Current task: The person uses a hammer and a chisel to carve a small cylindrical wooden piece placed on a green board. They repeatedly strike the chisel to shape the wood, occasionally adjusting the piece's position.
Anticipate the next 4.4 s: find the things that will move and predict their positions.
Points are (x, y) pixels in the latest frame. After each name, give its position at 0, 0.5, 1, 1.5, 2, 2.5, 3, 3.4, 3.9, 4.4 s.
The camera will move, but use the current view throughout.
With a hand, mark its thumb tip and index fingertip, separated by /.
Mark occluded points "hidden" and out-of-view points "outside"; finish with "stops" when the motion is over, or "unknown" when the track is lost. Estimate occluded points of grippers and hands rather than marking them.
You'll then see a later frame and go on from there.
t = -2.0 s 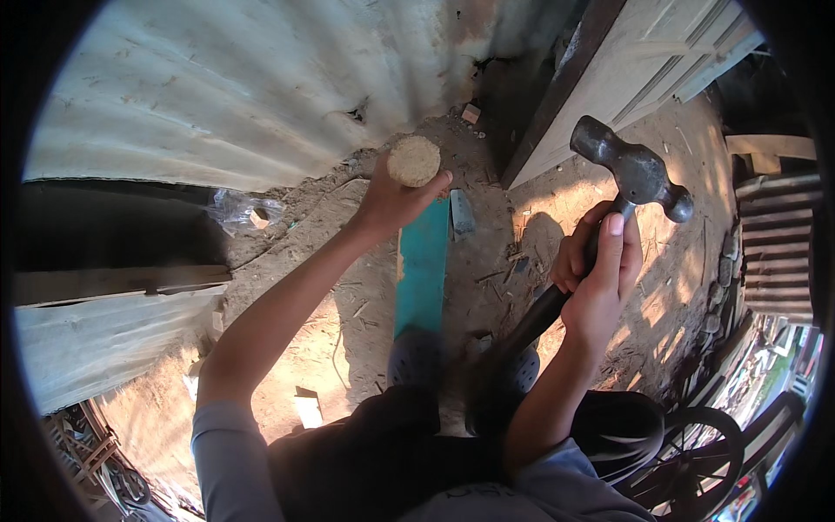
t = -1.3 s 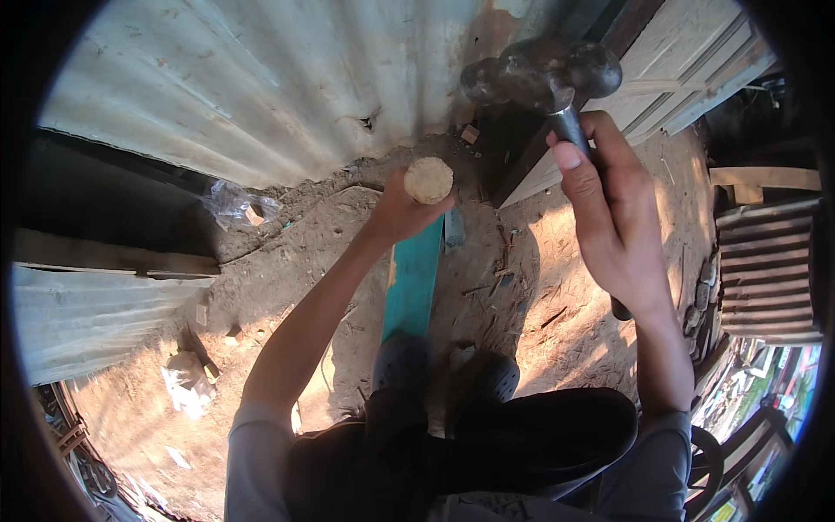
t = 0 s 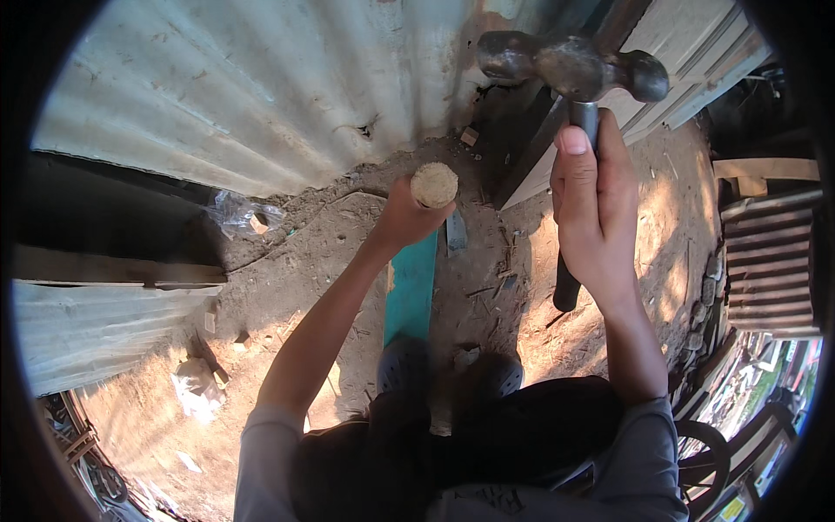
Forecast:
ball-peen hammer with black handle: (582, 120) (628, 109) (751, 266) (542, 165) (529, 198) (648, 191) (627, 190) (643, 211) (629, 212) (626, 200)
chisel with round wooden handle: (433, 187) (436, 193) (416, 186) (418, 185) (405, 185) (456, 269) (462, 263) (413, 204) (351, 201) (387, 177)
left hand: (452, 200)/(446, 182) (456, 201)/(444, 182) (442, 192)/(433, 187) (441, 193)/(434, 181) (434, 199)/(430, 192) (476, 304)/(479, 291) (477, 286)/(478, 270) (435, 212)/(430, 206) (362, 186)/(364, 193) (419, 183)/(415, 178)
right hand: (561, 132)/(557, 133) (571, 116)/(571, 121) (810, 252)/(772, 232) (540, 173)/(543, 193) (528, 210)/(533, 221) (645, 191)/(628, 222) (619, 193)/(606, 210) (632, 215)/(628, 245) (611, 225)/(615, 247) (607, 220)/(603, 205)

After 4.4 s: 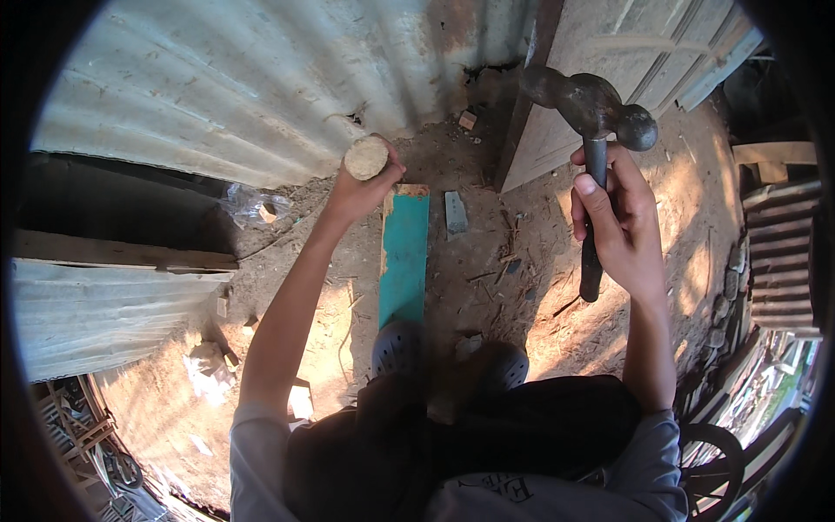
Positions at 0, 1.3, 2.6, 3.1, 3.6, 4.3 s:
ball-peen hammer with black handle: (595, 157) (569, 67) (451, 137) (419, 108) (496, 60) (498, 139)
chisel with round wooden handle: (368, 162) (400, 155) (390, 149) (397, 154) (400, 152) (421, 254)
left hand: (399, 165)/(394, 161) (425, 165)/(417, 156) (414, 149)/(411, 142) (420, 157)/(415, 144) (417, 164)/(414, 158) (444, 286)/(446, 276)
right hand: (574, 179)/(571, 165) (541, 87)/(534, 68) (453, 155)/(475, 160) (422, 124)/(449, 137) (472, 95)/(490, 109) (493, 156)/(506, 165)

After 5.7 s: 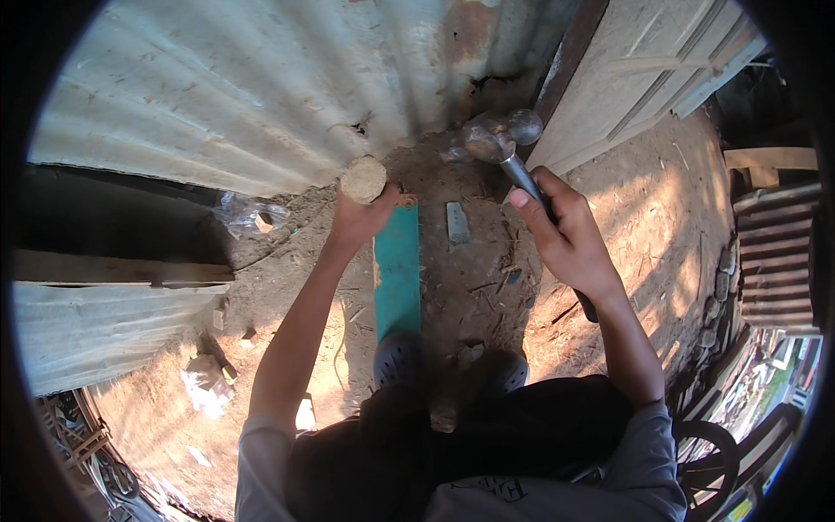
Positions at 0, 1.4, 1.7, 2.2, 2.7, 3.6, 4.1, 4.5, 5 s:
ball-peen hammer with black handle: (519, 176) (524, 125) (507, 79) (413, 160) (427, 139) (537, 155) (494, 143) (499, 151) (494, 154)
chisel with round wooden handle: (364, 181) (380, 168) (398, 170) (393, 179) (392, 182) (414, 182) (365, 184) (337, 197) (339, 193)
left hand: (391, 185)/(385, 181) (402, 177)/(400, 175) (414, 179)/(409, 171) (416, 187)/(408, 170) (410, 181)/(404, 170) (430, 191)/(421, 168) (389, 193)/(383, 186) (366, 198)/(353, 194) (367, 194)/(358, 188)
right hand: (514, 194)/(525, 206) (523, 144)/(526, 166) (487, 96)/(488, 109) (435, 157)/(458, 158) (434, 151)/(460, 153) (515, 166)/(516, 165) (489, 161)/(496, 168) (495, 168)/(496, 164) (488, 171)/(493, 177)

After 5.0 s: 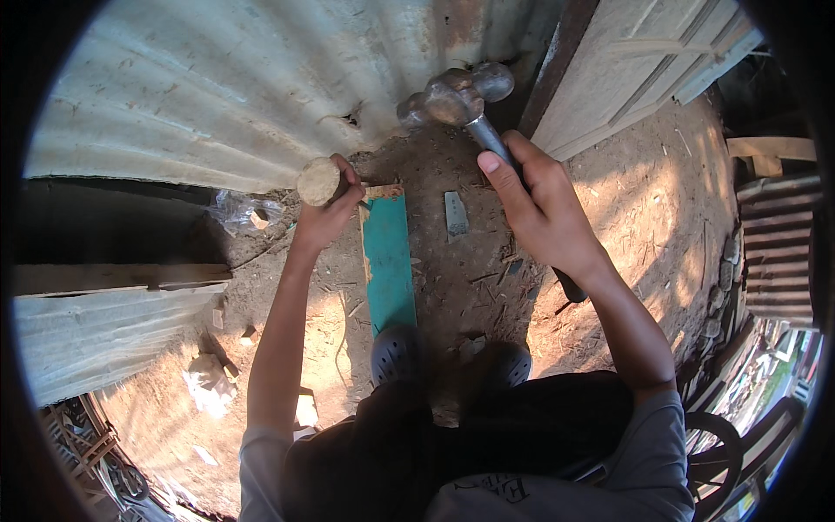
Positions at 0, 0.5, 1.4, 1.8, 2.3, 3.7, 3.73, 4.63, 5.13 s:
ball-peen hammer with black handle: (489, 141) (484, 142) (477, 140) (473, 138) (466, 135) (400, 139) (396, 149) (495, 152) (496, 193)
chisel with round wooden handle: (331, 187) (331, 181) (339, 175) (341, 175) (345, 174) (354, 167) (353, 171) (408, 260) (410, 259)
left hand: (360, 186)/(350, 181) (360, 182)/(350, 178) (368, 185)/(360, 180) (368, 186)/(362, 180) (372, 185)/(366, 180) (382, 173)/(378, 168) (378, 173)/(374, 168) (437, 288)/(435, 275) (430, 282)/(431, 264)
right hand: (483, 160)/(490, 166) (480, 161)/(488, 169) (470, 156)/(477, 164) (466, 155)/(479, 171) (462, 151)/(475, 169) (404, 145)/(429, 139) (409, 149)/(434, 145) (495, 166)/(504, 174) (485, 203)/(502, 208)

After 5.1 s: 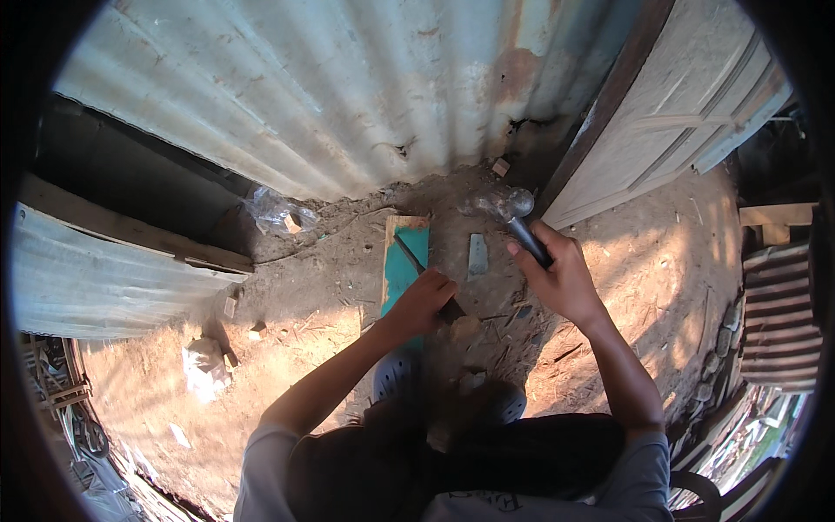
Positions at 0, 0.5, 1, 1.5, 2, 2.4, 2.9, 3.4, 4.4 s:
ball-peen hammer with black handle: (524, 238) (515, 307) (467, 368) (450, 367) (433, 383) (429, 379) (427, 372) (427, 368) (390, 380)
chisel with round wooden handle: (433, 287) (413, 300) (396, 307) (380, 305) (377, 305) (373, 300) (350, 296) (349, 295) (375, 301)
left hand: (447, 312)/(451, 295) (429, 331)/(436, 309) (396, 336)/(409, 323) (382, 319)/(381, 318) (377, 311)/(379, 318) (374, 303)/(373, 316) (351, 299)/(350, 312) (346, 299)/(348, 309) (383, 292)/(386, 310)
right hand: (514, 245)/(527, 252) (505, 313)/(509, 303) (459, 380)/(461, 361) (447, 383)/(452, 366) (425, 402)/(444, 380) (422, 397)/(438, 375) (420, 390)/(436, 369) (420, 385)/(436, 363) (389, 400)/(408, 381)

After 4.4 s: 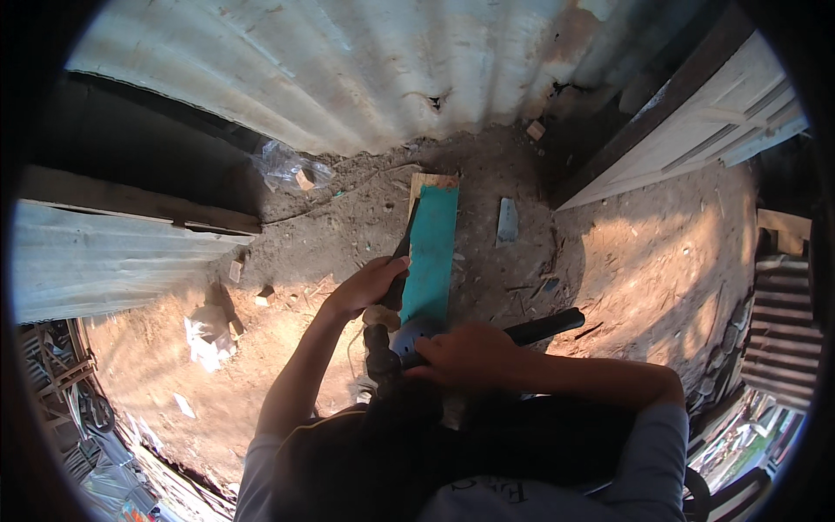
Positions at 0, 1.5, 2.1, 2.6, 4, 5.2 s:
ball-peen hammer with black handle: (415, 358) (529, 291) (522, 257) (524, 236) (505, 381) (502, 373)
chisel with round wooden handle: (397, 268) (426, 260) (465, 243) (464, 231) (451, 255) (446, 270)
left hand: (407, 257)/(408, 277) (428, 239)/(434, 235) (459, 245)/(466, 231) (488, 251)/(484, 228) (470, 252)/(459, 249) (450, 302)/(457, 286)
right hand: (414, 381)/(433, 358) (502, 307)/(516, 286) (482, 283)/(500, 257) (481, 257)/(503, 240) (502, 376)/(508, 347) (504, 381)/(512, 357)

